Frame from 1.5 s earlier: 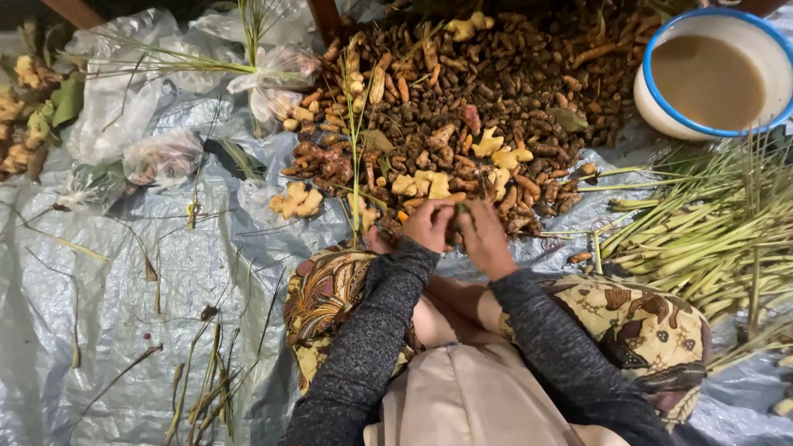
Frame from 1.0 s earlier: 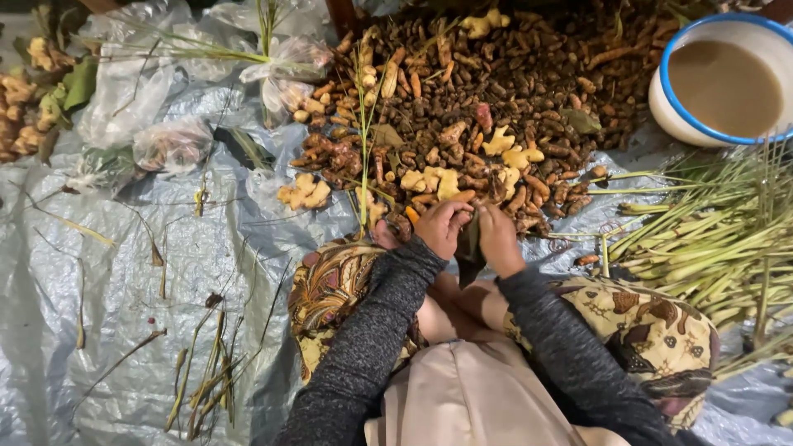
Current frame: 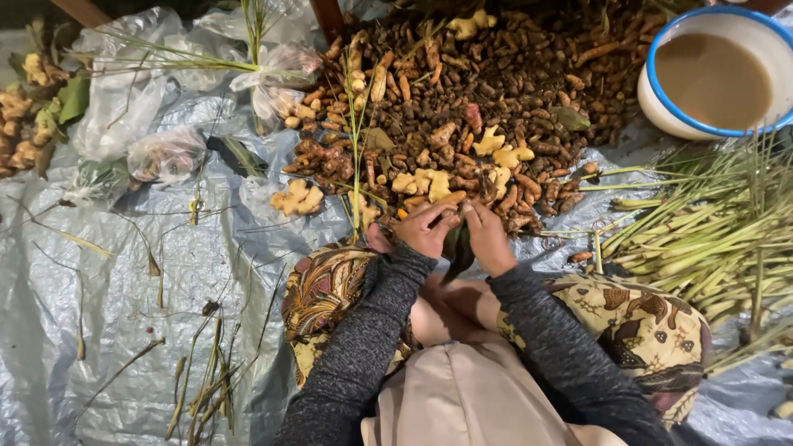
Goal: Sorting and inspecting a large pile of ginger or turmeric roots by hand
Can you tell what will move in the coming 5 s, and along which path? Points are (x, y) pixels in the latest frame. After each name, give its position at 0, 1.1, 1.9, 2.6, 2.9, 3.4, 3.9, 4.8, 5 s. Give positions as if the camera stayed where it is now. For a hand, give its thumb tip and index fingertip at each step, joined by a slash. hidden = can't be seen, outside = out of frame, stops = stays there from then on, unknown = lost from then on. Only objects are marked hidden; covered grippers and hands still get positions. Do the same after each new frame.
dark green leaf: (458, 248) (488, 234) (479, 221) (451, 224) (466, 221) (488, 213) (483, 220) (462, 221) (469, 222)
left hand: (458, 216)/(454, 208) (464, 216)/(469, 208) (440, 201)/(440, 187) (448, 206)/(446, 203) (441, 204)/(454, 201) (441, 200)/(438, 193) (454, 211)/(449, 190) (460, 211)/(449, 205) (461, 217)/(452, 207)
right hand: (464, 209)/(459, 213) (469, 212)/(467, 209) (481, 195)/(475, 190) (442, 217)/(445, 202) (464, 205)/(467, 204) (486, 192)/(483, 184) (500, 190)/(491, 192) (461, 206)/(470, 192) (472, 208)/(476, 201)

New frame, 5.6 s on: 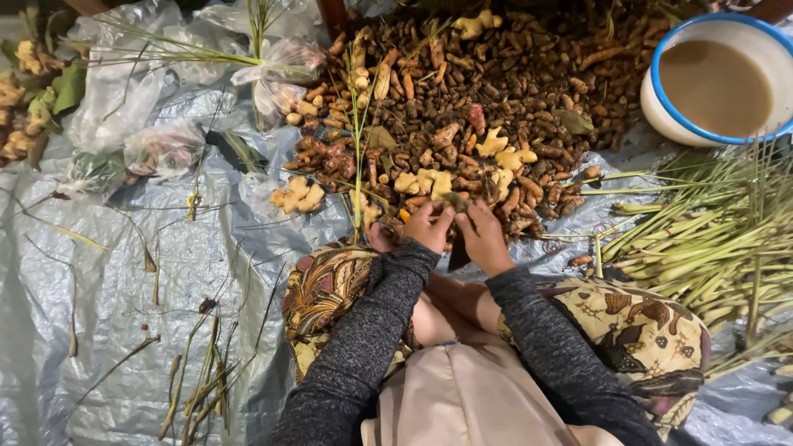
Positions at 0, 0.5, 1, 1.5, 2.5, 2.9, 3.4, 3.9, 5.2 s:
dark green leaf: (457, 223) (503, 231) (450, 229) (502, 191) (494, 210) (483, 210) (490, 204) (463, 208) (472, 217)
small brown-orange root: hidden (447, 211) (456, 219) (464, 227) (461, 209) (453, 215) (484, 231) (463, 227) (475, 219)
left hand: (453, 210)/(446, 206) (444, 206)/(446, 206) (468, 230)/(463, 213) (476, 242)/(465, 223) (472, 218)/(462, 188) (465, 224)/(455, 215) (483, 242)/(470, 226) (475, 234)/(466, 224) (479, 231)/(466, 216)
right hand: (458, 218)/(456, 208) (501, 208)/(508, 202) (456, 231)/(449, 216) (515, 196)/(526, 193) (503, 207)/(504, 191) (475, 217)/(476, 201) (503, 198)/(498, 204) (477, 210)/(473, 209) (495, 207)/(480, 209)

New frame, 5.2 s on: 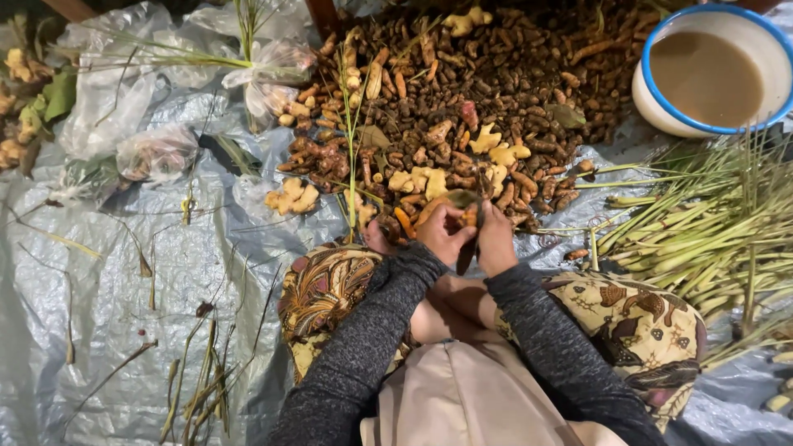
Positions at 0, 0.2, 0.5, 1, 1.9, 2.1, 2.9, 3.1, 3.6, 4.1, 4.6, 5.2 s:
dark green leaf: (466, 213) (484, 220) (457, 207) (508, 181) (459, 209) (461, 202) (468, 215) (462, 211) (462, 224) (462, 214) (465, 226) (467, 211)
small brown-orange root: (468, 216) (465, 206) (465, 206) (464, 207) hidden hidden (445, 200) (442, 202) (451, 200) hidden hidden hidden
left hand: (472, 227)/(459, 213) (468, 218)/(457, 202) (468, 231)/(460, 219) (464, 214)/(453, 200) (455, 208)/(450, 195) (461, 214)/(457, 200) (452, 202)/(446, 194) (447, 205)/(438, 195) (445, 203)/(450, 195) (459, 228)/(451, 193) (459, 225)/(445, 198) (459, 215)/(450, 202)
right hand: (488, 203)/(474, 205) (481, 206)/(491, 195) (464, 209)/(468, 209) (516, 188)/(517, 173) (465, 209)/(461, 193) (464, 210)/(471, 208) (471, 200)/(476, 195) (458, 210)/(463, 212) (460, 218)/(460, 209) (462, 205)/(468, 204) (466, 208)/(458, 197) (468, 202)/(459, 190)

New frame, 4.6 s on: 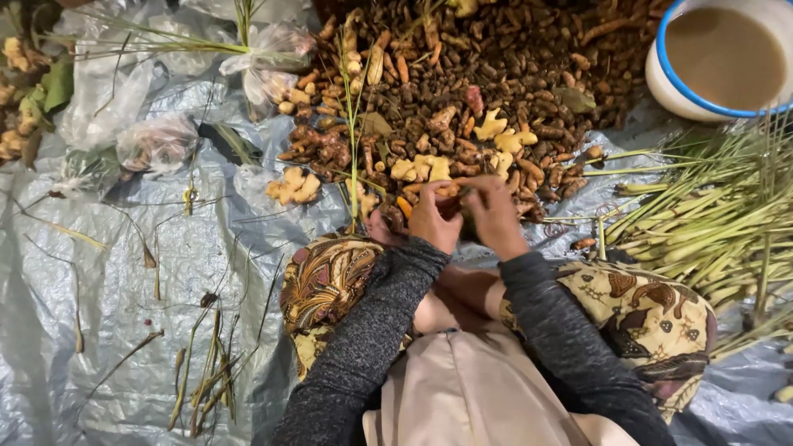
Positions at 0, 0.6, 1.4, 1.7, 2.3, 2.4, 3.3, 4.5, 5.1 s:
dark green leaf: (468, 213) (470, 198) (477, 207) (464, 202) (506, 204) (503, 202) (478, 200) (458, 202) (504, 189)
small brown-orange root: hidden hidden (433, 187) (446, 191) (470, 197) (466, 197) hidden hidden (439, 193)
left hand: (462, 212)/(448, 184) (462, 202)/(453, 189) (443, 184)/(439, 180) (460, 197)/(465, 201) (475, 211)/(464, 187) (466, 210)/(458, 186) (462, 210)/(455, 191) (462, 215)/(453, 212) (446, 188)/(436, 182)
right hand: (470, 195)/(461, 183) (472, 189)/(462, 176) (474, 187)/(467, 194) (466, 198)/(472, 201) (527, 169)/(509, 175) (534, 153)/(502, 159) (479, 190)/(467, 182) (467, 196)/(463, 191) (519, 171)/(501, 169)

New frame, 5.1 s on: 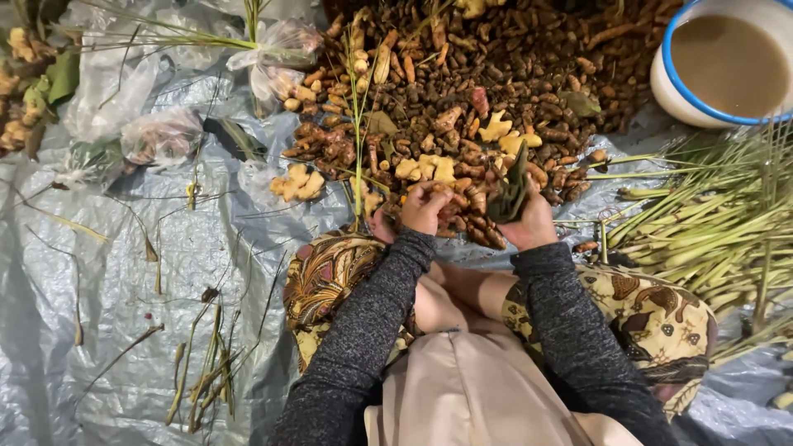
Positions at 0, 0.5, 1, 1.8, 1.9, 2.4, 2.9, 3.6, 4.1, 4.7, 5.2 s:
dark green leaf: (509, 192) (474, 208) (497, 201) (483, 199) (465, 197) (496, 198) (501, 206) (488, 209) (454, 228) (495, 192) (473, 191)
small brown-orange root: (444, 195) (448, 193) (452, 192) (462, 196) (464, 196) (471, 199) (487, 212) (459, 201) (444, 189) (490, 213) (456, 199)
left hand: (451, 191)/(441, 184) (470, 201)/(460, 198) (450, 188)/(444, 178) (453, 198)/(444, 190) (454, 198)/(451, 195) (465, 200)/(462, 184) (484, 215)/(485, 202) (462, 194)/(465, 201) (447, 188)/(444, 186) (494, 218)/(500, 200) (467, 195)/(469, 192)
right hand: (525, 175)/(506, 172) (479, 190)/(473, 200) (476, 191)/(473, 198) (484, 190)/(479, 194) (462, 198)/(473, 177) (483, 186)/(478, 182) (497, 188)/(490, 196) (486, 178)/(480, 188) (457, 207)/(455, 212) (493, 177)/(487, 191) (480, 190)/(479, 186)

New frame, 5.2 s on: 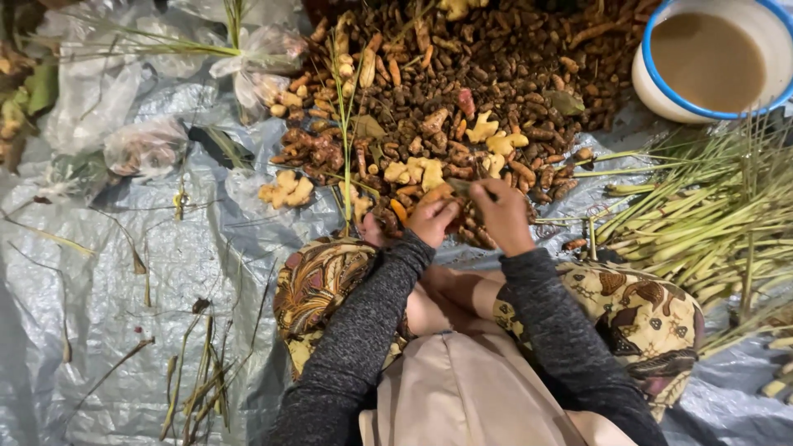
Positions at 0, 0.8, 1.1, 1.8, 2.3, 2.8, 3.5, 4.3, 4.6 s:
dark green leaf: (462, 192) (459, 192) (463, 189) (440, 176) (446, 177) (504, 193) (500, 203) (453, 203) (477, 204)
small brown-orange root: (446, 201) (439, 188) (443, 185) (423, 180) (425, 178) (450, 190) (472, 206) hidden hidden
left hand: (457, 196)/(459, 193) (450, 198)/(442, 189) (453, 196)/(444, 185) (433, 185)/(421, 176) (434, 184)/(423, 174) (461, 197)/(447, 184) (481, 224)/(469, 204) (459, 210)/(445, 204) (459, 208)/(450, 188)
right hand: (469, 191)/(469, 187) (571, 186)/(570, 184) (602, 202)/(606, 202) (576, 196)/(579, 200) (524, 212)/(527, 205) (517, 178)/(511, 175) (481, 193)/(489, 190) (459, 219)/(461, 193) (496, 204)/(494, 192)

